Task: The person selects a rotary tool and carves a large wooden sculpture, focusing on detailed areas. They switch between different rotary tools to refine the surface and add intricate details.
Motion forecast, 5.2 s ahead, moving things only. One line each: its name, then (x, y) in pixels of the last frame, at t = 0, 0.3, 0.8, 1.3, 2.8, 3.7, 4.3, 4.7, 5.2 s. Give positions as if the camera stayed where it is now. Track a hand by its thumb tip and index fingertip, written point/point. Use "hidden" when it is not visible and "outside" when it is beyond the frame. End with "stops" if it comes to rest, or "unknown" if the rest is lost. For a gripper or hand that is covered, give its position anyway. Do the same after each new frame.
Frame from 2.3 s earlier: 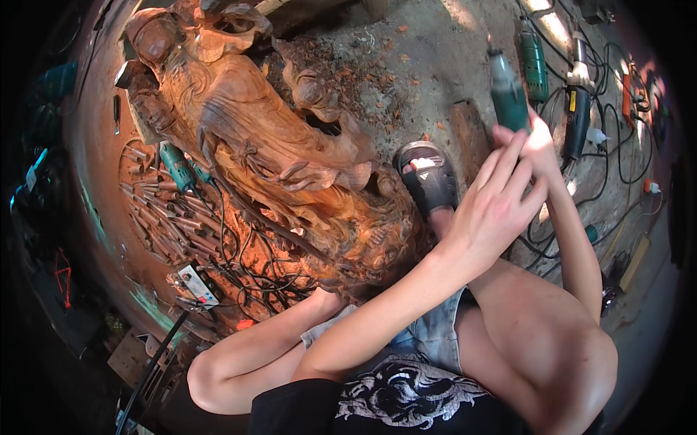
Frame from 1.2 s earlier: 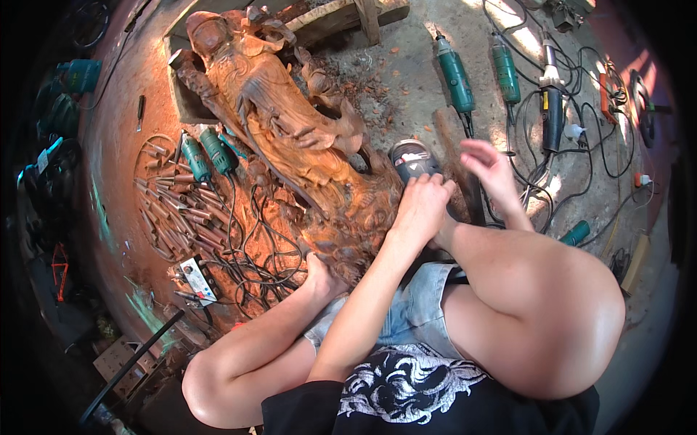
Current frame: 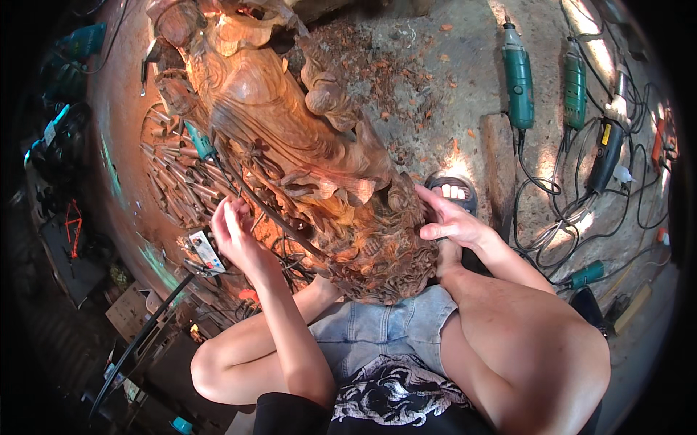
large carved wooden statue: (300, 147) (300, 156) (300, 150) (326, 157) (332, 134) stops
green rotary tool with fine bit: (218, 136) (218, 136) (218, 136) (218, 136) (218, 136) (218, 136) (218, 136) (222, 111) (213, 138)
left hand: (228, 210)/(230, 199) (180, 121)/(200, 103) (200, 90)/(216, 73) (230, 61)/(226, 63) (280, 293)/(275, 283) (329, 307)/(325, 301) (213, 189)/(209, 179) (243, 110)/(222, 117) (204, 133)/(214, 128)
right hand: (416, 234)/(406, 187) (407, 241)/(404, 179) (405, 238)/(398, 175) (440, 226)/(440, 175) (453, 308)/(453, 302) (429, 299)/(428, 294) (468, 269)/(463, 264) (459, 255)/(457, 251) (456, 255)/(454, 253)

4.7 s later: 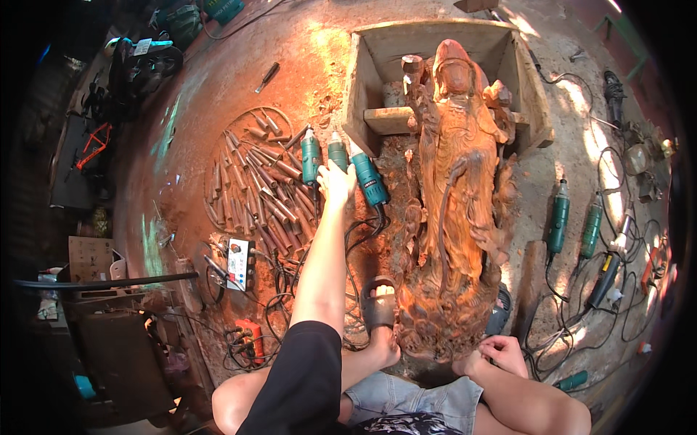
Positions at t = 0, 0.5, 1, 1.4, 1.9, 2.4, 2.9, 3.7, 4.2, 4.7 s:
green rotary tool with fine bit: (338, 158) (322, 173) (367, 307) (641, 327) (533, 391) (527, 344) (526, 341) (528, 346) stops
left hand: (354, 168)/(330, 162) (315, 164)/(322, 166) (302, 296)/(368, 236) (598, 380)/(620, 336) (527, 370)/(538, 360) (514, 333)/(527, 316) (519, 318)/(522, 310) (523, 322)/(525, 314) stops
right hand: (482, 347)/(480, 345) (479, 348)/(477, 346) (564, 335)/(555, 304) (594, 409)/(648, 319) outside/(555, 384) (525, 376)/(539, 329) (525, 367)/(538, 322) (529, 372)/(541, 326) (528, 378)/(541, 328) (530, 378)/(543, 329)

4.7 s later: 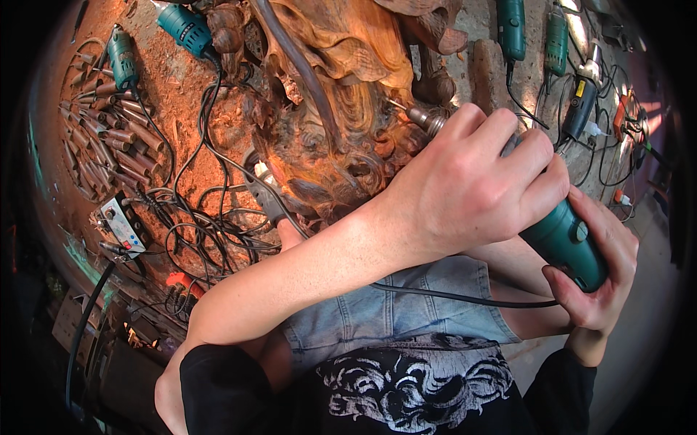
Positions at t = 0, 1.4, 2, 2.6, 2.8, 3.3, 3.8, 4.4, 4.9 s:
green rotary tool with fine bit: (547, 223) (542, 212) (576, 283) (554, 311) (557, 331) (557, 279) (505, 338) (99, 115) (154, 78)
left hand: (529, 182)/(533, 166) (521, 173)/(523, 160) (563, 242)/(574, 215) (548, 286)/(571, 268) (551, 303)/(574, 285) (558, 283)/(582, 262) (488, 288)/(529, 279) (80, 103)/(86, 96) (135, 67)/(146, 55)
right hand: (552, 275)/(567, 189) (548, 262)/(559, 176) (610, 304)/(618, 273) (574, 353)/(589, 352) (566, 366)/(594, 341) (563, 351)/(586, 277) (560, 328)/(568, 292) (544, 198)/(545, 173) (498, 174)/(509, 144)

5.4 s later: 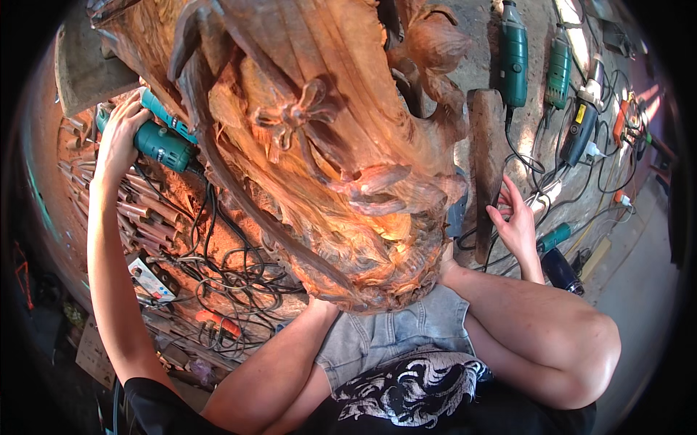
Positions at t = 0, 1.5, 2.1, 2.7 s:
green rotary tool with fine bit: (158, 142) hidden (171, 132) (141, 120)
left hand: (134, 139)/(145, 115) (154, 266)/(152, 249) (169, 110)/(154, 126) (162, 106)/(131, 111)
right hand: (490, 209)/(505, 173) (478, 203)/(496, 174) (481, 192)/(495, 168) (477, 193)/(493, 162)

